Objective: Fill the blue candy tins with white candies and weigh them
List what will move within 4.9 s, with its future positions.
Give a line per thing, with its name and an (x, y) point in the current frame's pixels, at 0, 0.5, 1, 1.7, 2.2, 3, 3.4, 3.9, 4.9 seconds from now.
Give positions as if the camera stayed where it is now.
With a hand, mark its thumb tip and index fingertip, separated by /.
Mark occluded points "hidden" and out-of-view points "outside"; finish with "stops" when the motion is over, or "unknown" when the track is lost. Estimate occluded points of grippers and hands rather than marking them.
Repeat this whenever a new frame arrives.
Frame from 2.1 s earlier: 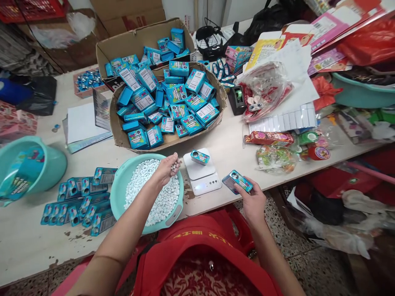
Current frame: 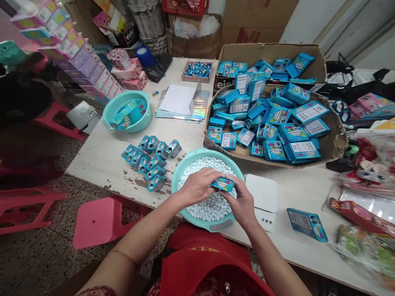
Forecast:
blue candy tin: (223, 184) (169, 175) (131, 169) stops
blue candy tin: (307, 224) (309, 221) (279, 194) (269, 187) (269, 187) (238, 188) (226, 185) (235, 187) (267, 188)
blue candy tin: (228, 141) (228, 141) (228, 141) (228, 141) (228, 141) (228, 141) (228, 141) (228, 141) (236, 152)
right hand: (221, 191)/(227, 176) (297, 219)/(330, 229) (278, 198)/(286, 196) (326, 234)/(324, 232) (295, 205)/(300, 201) (239, 193)/(244, 185) (228, 189)/(233, 180) (242, 192)/(247, 184) (273, 193)/(285, 183)

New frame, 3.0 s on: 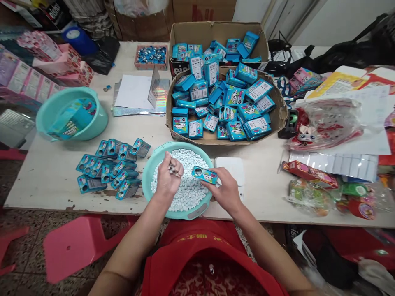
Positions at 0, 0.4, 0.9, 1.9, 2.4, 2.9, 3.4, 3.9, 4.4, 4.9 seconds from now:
blue candy tin: (205, 175) (196, 175) (204, 174) (232, 168) stops
blue candy tin: (195, 129) (195, 129) (195, 129) (198, 141) (198, 181) (206, 199) (199, 183) (189, 180) (189, 177) (189, 176)
left hand: (171, 150)/(174, 165) (174, 150)/(184, 163) (179, 149)/(184, 159) (198, 150)/(192, 137) (191, 202)/(193, 192) (186, 166)/(182, 165) (175, 161)/(177, 165) (175, 159)/(173, 159) (174, 157)/(173, 161) (176, 154)/(175, 157)
right hand: (202, 181)/(206, 171) (192, 179)/(197, 170) (204, 179)/(208, 170) (230, 172)/(238, 161) (191, 183)/(205, 167) (202, 197)/(207, 189) (193, 188)/(198, 180) (182, 186)/(185, 177) (180, 184)/(186, 174) (181, 182)/(186, 173)

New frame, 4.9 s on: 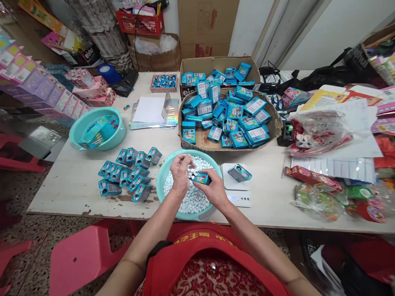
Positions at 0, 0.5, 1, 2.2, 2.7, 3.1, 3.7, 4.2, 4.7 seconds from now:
blue candy tin: (200, 177) (202, 176) (207, 175) (202, 177) (199, 177) (200, 176) (200, 178) (197, 183) (276, 192)
left hand: (191, 154)/(189, 158) (196, 153)/(197, 156) (206, 155)/(205, 158) (187, 157)/(187, 162) (187, 152)/(186, 158) (187, 152)/(188, 161) (196, 151)/(194, 160) (189, 151)/(188, 159) (186, 162)/(187, 169)
right hand: (194, 180)/(198, 172) (197, 180)/(199, 170) (202, 179)/(204, 171) (198, 181)/(199, 173) (194, 180)/(196, 171) (194, 179)/(197, 171) (196, 181)/(197, 173) (193, 188)/(196, 177) (275, 191)/(284, 192)

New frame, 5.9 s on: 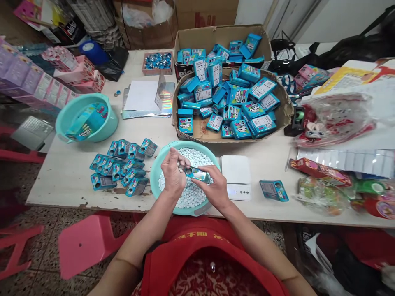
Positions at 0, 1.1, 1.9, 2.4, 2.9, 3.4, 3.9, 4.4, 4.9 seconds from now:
blue candy tin: (198, 174) (244, 168) (244, 168) (248, 170) (135, 155) (113, 173) (97, 186) stops
blue candy tin: (273, 191) (273, 191) (273, 191) (273, 191) (246, 172) (244, 170) (244, 170) (240, 174) (191, 180)
left hand: (175, 147)/(181, 161) (190, 159)/(188, 158) (206, 155)/(204, 154) (243, 173)/(255, 162) (137, 163)/(120, 157) unknown
right hand: (194, 179)/(198, 169) (252, 175)/(263, 170) (292, 202)/(297, 200) (278, 195)/(294, 194) (244, 173)/(253, 168) (271, 189)/(275, 188) (257, 184)/(269, 179) (237, 173)/(245, 165) (185, 183)/(188, 174)

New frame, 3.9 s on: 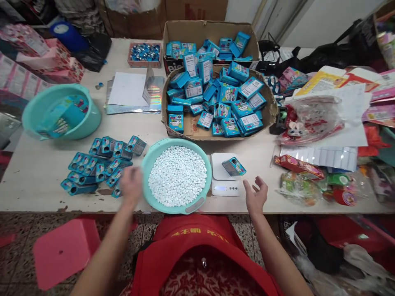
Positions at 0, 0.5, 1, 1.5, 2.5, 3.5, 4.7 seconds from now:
blue candy tin: (233, 167) (229, 171) (181, 179) (184, 176) (231, 165) stops
blue candy tin: (175, 122) (175, 122) (175, 122) (175, 122) (180, 116) (188, 203) (183, 176)
right hand: (245, 180)/(255, 175) (225, 171)/(233, 162) (175, 183)/(177, 173) (181, 180)/(186, 170) (246, 175)/(262, 166) (186, 208)/(188, 197) (176, 182)/(179, 172)

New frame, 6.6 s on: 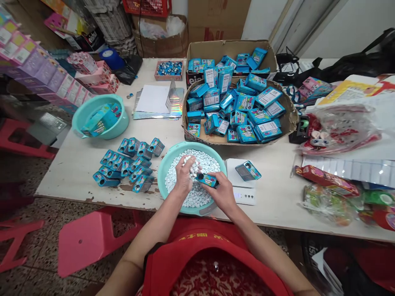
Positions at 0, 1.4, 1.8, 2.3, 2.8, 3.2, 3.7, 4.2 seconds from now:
blue candy tin: (248, 171) (248, 171) (248, 171) (248, 171) (242, 167) (217, 166) (200, 169) (148, 137)
blue candy tin: (207, 179) (205, 175) (228, 186) (280, 194) stops
left hand: (195, 157)/(192, 159) (200, 149)/(196, 153) (195, 158)/(191, 162) (198, 169)/(197, 168) (202, 153)/(208, 157) (195, 156)/(201, 158) (196, 163)/(198, 152) (151, 142)/(139, 131)
right hand: (203, 182)/(206, 175) (196, 179)/(200, 168) (222, 192)/(227, 180) (279, 193)/(291, 193) (237, 167)/(242, 159) (214, 168)/(217, 160) (200, 174)/(203, 163) (267, 171)/(281, 163)

